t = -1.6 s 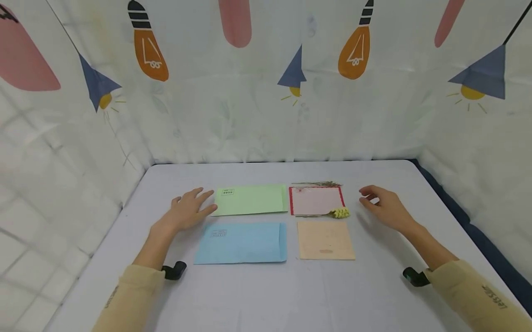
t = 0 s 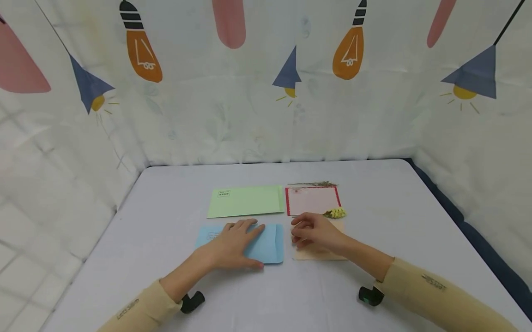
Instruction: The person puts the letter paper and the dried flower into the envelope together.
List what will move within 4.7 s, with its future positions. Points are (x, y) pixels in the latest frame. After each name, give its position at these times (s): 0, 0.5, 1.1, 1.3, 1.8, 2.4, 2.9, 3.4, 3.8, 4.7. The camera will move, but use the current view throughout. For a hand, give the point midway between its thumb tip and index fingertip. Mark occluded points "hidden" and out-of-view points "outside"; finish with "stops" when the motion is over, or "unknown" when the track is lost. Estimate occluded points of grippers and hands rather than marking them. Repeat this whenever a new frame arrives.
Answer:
right hand: (285, 232) (273, 237) (269, 239) (268, 238) (267, 237) (288, 238) (315, 234) (334, 228) (333, 231) (334, 224)

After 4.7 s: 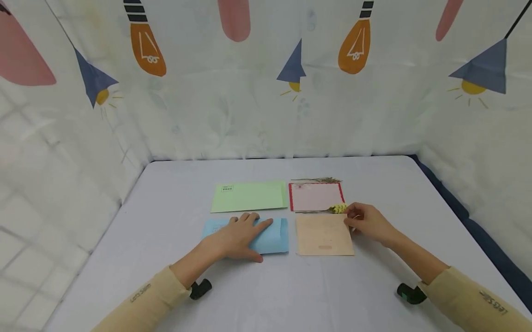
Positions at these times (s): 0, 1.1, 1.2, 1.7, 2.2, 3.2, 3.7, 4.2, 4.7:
beige letter paper: (324, 234) (309, 231) (309, 232) (309, 235) (302, 237) (294, 236) (289, 236) (287, 236) (284, 235)
right hand: (337, 221) (324, 220) (324, 220) (322, 223) (315, 222) (299, 224) (291, 222) (285, 222) (282, 223)

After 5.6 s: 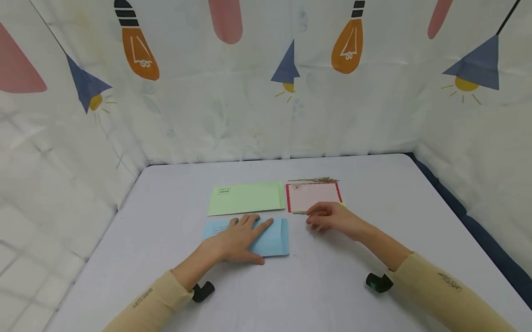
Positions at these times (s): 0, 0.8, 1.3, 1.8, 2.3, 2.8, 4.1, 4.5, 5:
yellow dried flower: (335, 209) (335, 209) (335, 209) (335, 210) (334, 211) (338, 213) (314, 224) (307, 225) (297, 227)
right hand: (301, 221) (332, 206) (335, 204) (334, 209) (335, 210) (339, 212) (315, 222) (309, 223) (300, 226)

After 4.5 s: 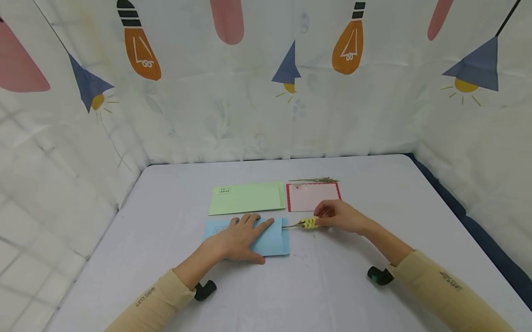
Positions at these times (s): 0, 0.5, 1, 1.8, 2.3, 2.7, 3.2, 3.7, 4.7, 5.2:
yellow dried flower: (308, 224) (297, 227) (290, 231) (285, 232) (284, 234) hidden hidden hidden hidden hidden
right hand: (309, 222) (300, 225) (292, 230) (282, 231) (278, 231) (276, 230) (279, 228) (286, 221) (280, 195) (273, 193)

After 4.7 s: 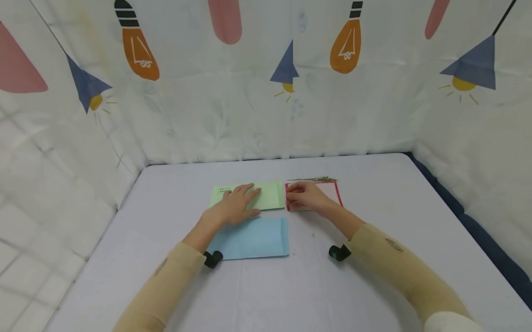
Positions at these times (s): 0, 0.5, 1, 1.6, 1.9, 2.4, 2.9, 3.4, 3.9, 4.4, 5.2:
right hand: (279, 195) (272, 193) (270, 193) (270, 192) (280, 190) (310, 188) (328, 187) (328, 187) (328, 190) (329, 186) (325, 185)

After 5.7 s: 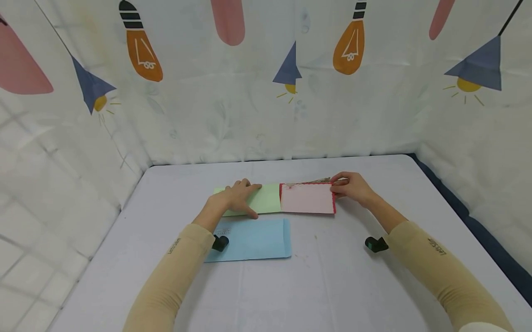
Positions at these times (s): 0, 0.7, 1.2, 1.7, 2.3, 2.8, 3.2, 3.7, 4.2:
pink letter paper with red border: (308, 198) (302, 198) (298, 198) (292, 199) (287, 198) (283, 199) (282, 199) (280, 199) hidden
right hand: (324, 186) (317, 187) (307, 187) (297, 187) (284, 188) (279, 189) (277, 188) (274, 189) (293, 188)

